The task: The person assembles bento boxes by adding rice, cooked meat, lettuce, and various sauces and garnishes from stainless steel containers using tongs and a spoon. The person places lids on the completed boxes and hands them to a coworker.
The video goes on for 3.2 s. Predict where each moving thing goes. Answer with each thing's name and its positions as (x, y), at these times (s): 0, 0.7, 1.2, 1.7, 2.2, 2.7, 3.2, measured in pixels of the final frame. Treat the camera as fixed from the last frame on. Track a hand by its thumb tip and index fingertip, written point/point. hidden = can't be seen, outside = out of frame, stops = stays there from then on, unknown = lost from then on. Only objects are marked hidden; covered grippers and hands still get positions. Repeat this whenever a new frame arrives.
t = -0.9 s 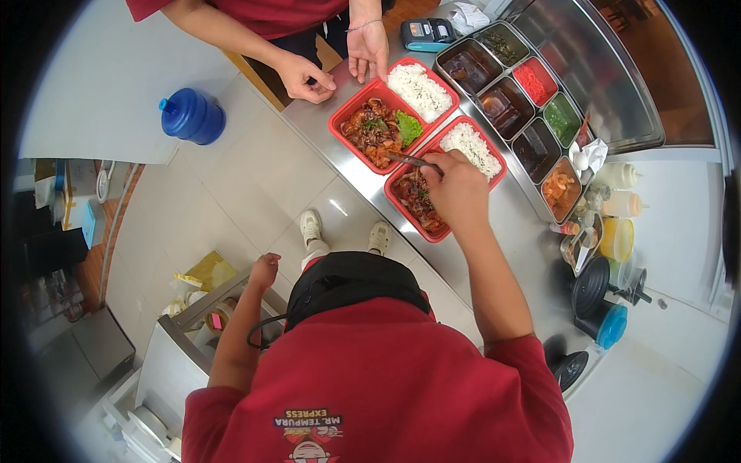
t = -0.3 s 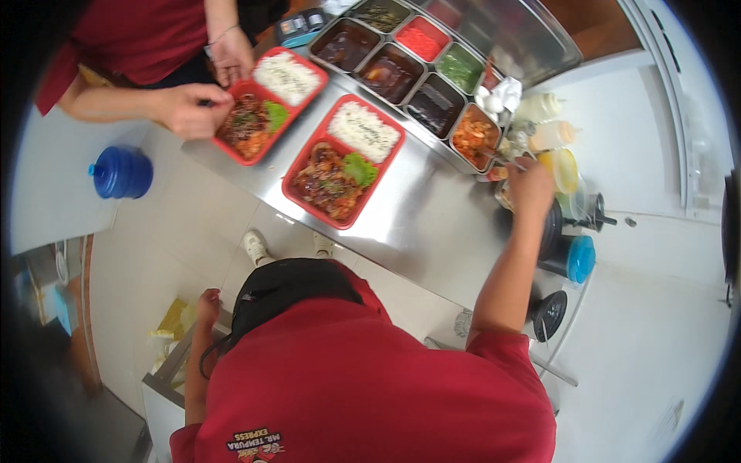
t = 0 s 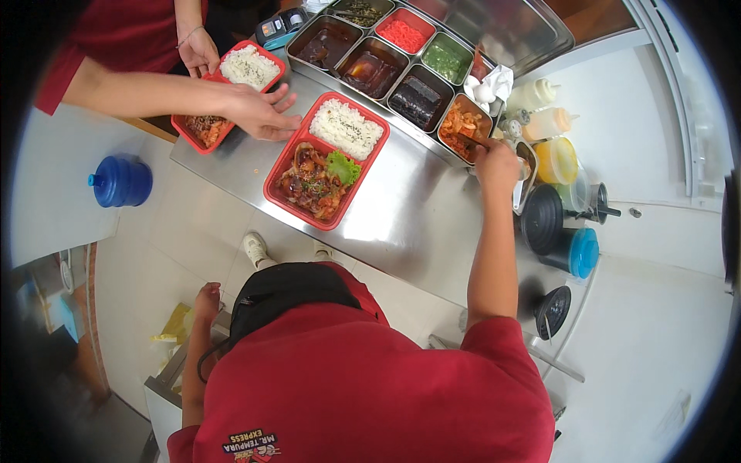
metal tongs: (477, 141) (394, 159) (370, 176) (366, 173) hidden hidden hidden
portion of kimchi: (464, 131) (365, 156) (360, 177) (354, 176) (344, 156) hidden hidden
left hand: (215, 292)/(217, 287) (223, 296)/(226, 291) (220, 304)/(223, 299) (221, 303)/(224, 298) (206, 277)/(205, 268) (104, 86)/(83, 93) (94, 68)/(75, 79)
right hand: (482, 148)/(488, 145) (429, 169)/(431, 156) (389, 178)/(393, 173) (380, 177)/(389, 175) (472, 142)/(473, 148) (513, 242)/(532, 231) (423, 346)/(448, 339)

